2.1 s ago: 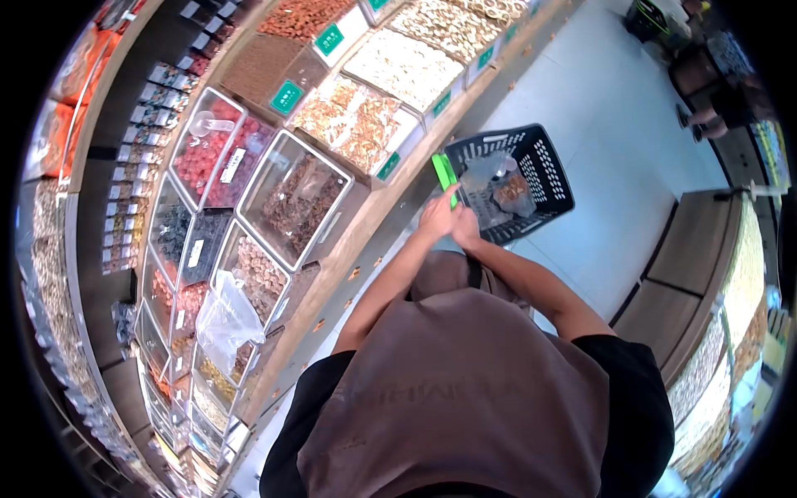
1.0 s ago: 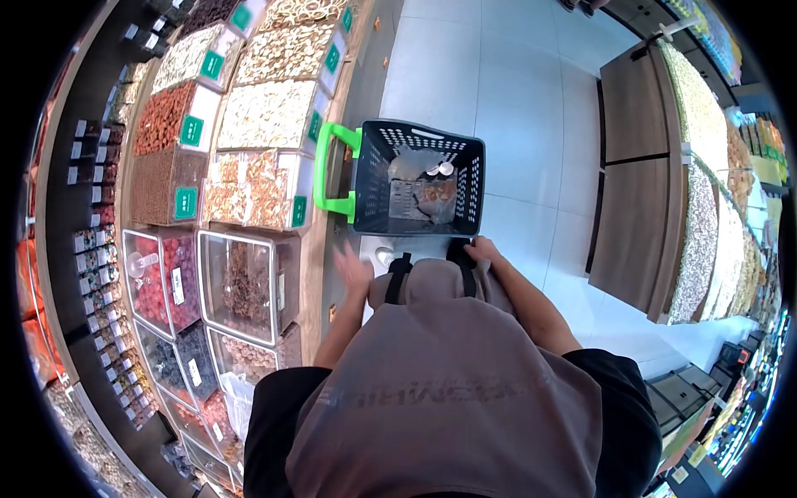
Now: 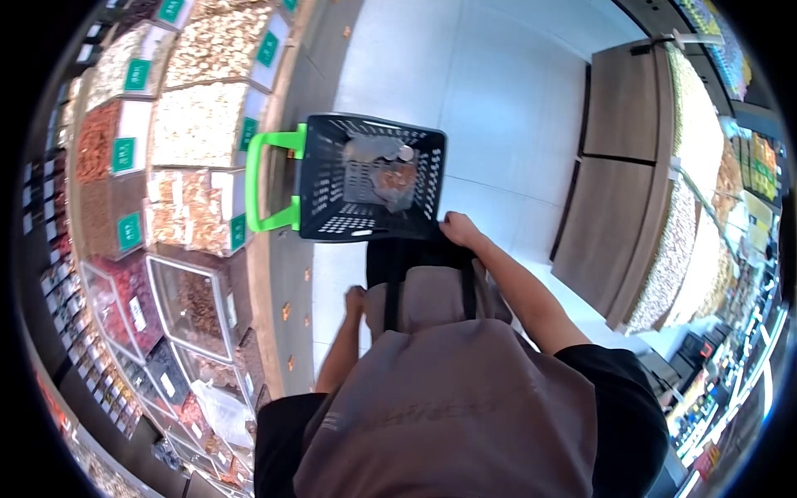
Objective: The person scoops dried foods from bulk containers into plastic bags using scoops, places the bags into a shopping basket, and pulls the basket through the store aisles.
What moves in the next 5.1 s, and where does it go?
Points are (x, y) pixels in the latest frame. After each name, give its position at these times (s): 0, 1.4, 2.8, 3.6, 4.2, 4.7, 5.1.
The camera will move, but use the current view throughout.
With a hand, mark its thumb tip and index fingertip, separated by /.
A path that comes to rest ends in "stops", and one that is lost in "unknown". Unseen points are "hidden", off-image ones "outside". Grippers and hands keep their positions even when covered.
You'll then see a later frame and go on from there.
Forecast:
clear labeled jar of dark dried fruit: hidden hidden (451, 276) (305, 380) (244, 391) (230, 380) (149, 329)
clear labeled jar of red dried fruit: hidden hidden (469, 278) (445, 278) (200, 447) (161, 350) (148, 283)
left hand: (367, 289)/(363, 292) (398, 162)/(390, 159) (420, 263)/(446, 241) (274, 382)/(287, 365) (220, 395)/(228, 371) (206, 378)/(213, 354) (148, 320)/(141, 320)
right hand: (440, 227)/(447, 228) (405, 157)/(405, 151) (459, 285)/(465, 267) (438, 284)/(448, 264) (188, 448)/(149, 409) (135, 313)/(139, 343) (131, 265)/(143, 279)

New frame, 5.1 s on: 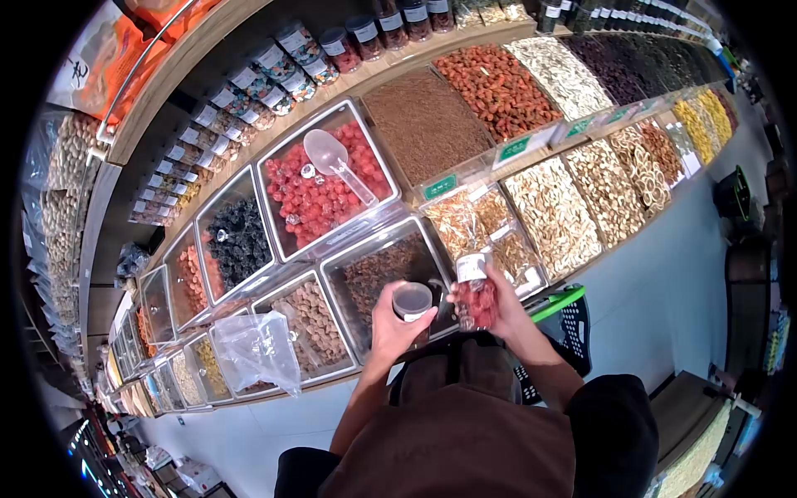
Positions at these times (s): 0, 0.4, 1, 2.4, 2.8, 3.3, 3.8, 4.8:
black shopping basket with green handle: (563, 334) (563, 334) (563, 334) (549, 340) (559, 367) (578, 381) (557, 378) (538, 404)
clear labeled jar of dark dried fruit: (412, 309) (335, 71) (315, 16) hidden hidden hidden hidden hidden
clear labeled jar of red dried fruit: (474, 294) (410, 64) (349, 9) hidden hidden hidden hidden hidden
left hand: (431, 309)/(407, 287) (358, 76)/(329, 32) (320, 5)/outside (434, 425)/(433, 422) (458, 475)/(457, 475) (486, 465)/(486, 461) (526, 461)/(530, 448) (573, 449)/(574, 438)
right hand: (485, 264)/(459, 272) (390, 67)/(401, 40) outside (551, 289)/(566, 294) (534, 339)/(537, 335) (543, 417)/(546, 422) (550, 456)/(552, 451) (606, 427)/(604, 420)

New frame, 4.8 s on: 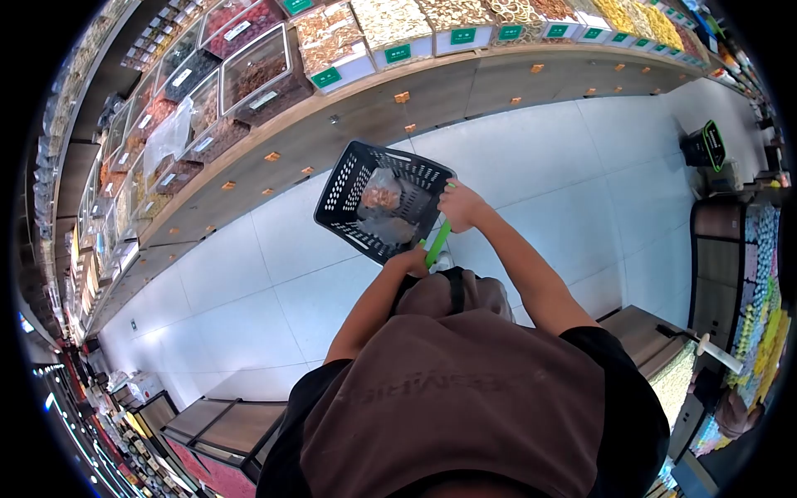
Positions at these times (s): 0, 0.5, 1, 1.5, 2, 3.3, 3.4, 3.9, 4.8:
black shopping basket with green handle: (385, 203) (340, 211) (279, 232) (226, 256) (194, 262) (148, 295) (145, 293) (133, 289) (126, 298)
left hand: (428, 275)/(432, 262) (420, 248)/(414, 244) (356, 243)/(354, 240) (276, 250)/(276, 252) (224, 257)/(226, 263) (166, 299)/(169, 303) (163, 301)/(166, 304) (152, 299)/(155, 305) (136, 292)/(140, 297)
right hand: (455, 224)/(454, 215) (417, 190)/(408, 180) (345, 188)/(331, 169) (260, 214)/(249, 205) (220, 231)/(218, 227) (162, 280)/(163, 278) (160, 281)/(161, 278) (145, 287)/(147, 284) (136, 292)/(134, 280)

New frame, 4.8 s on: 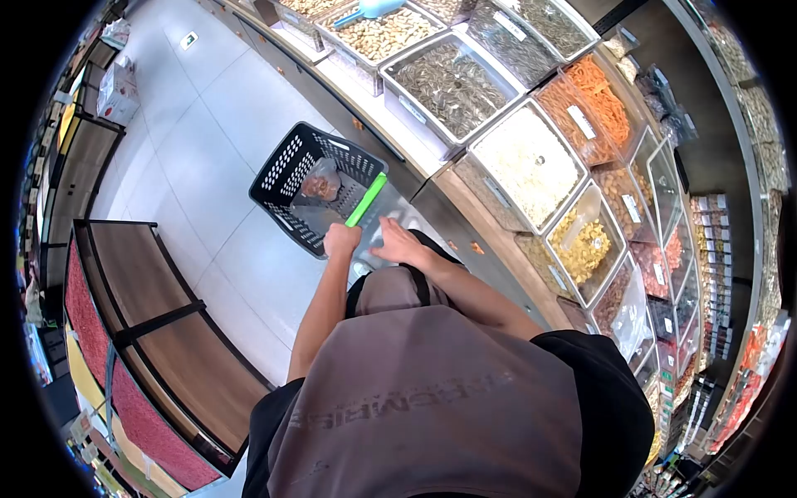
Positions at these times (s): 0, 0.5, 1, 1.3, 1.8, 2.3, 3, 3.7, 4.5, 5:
black shopping basket with green handle: (319, 189) (342, 189) (346, 200) (341, 213) (344, 221) (353, 214) stops
clear plastic bag of orange-brown dried food: (320, 184) (320, 184) (320, 184) (320, 184) (320, 184) (298, 200) (260, 158) (376, 327) (652, 398) (654, 361)
left hand: (357, 229)/(343, 234) (429, 178)/(405, 187) (432, 181)/(416, 176) (373, 264)/(370, 266) (328, 277)/(330, 278) (333, 238)/(324, 238) (342, 263)/(333, 255) (357, 276)/(367, 255) (554, 363)/(565, 336) (594, 351)/(596, 331)
right hand: (373, 252)/(383, 217) (407, 202)/(400, 191) (430, 193)/(433, 191) (428, 237)/(436, 235) (377, 241)/(383, 240) (334, 228)/(330, 222) (321, 259)/(316, 258) (404, 324)/(434, 279) (559, 347)/(563, 331) (599, 362)/(611, 346)

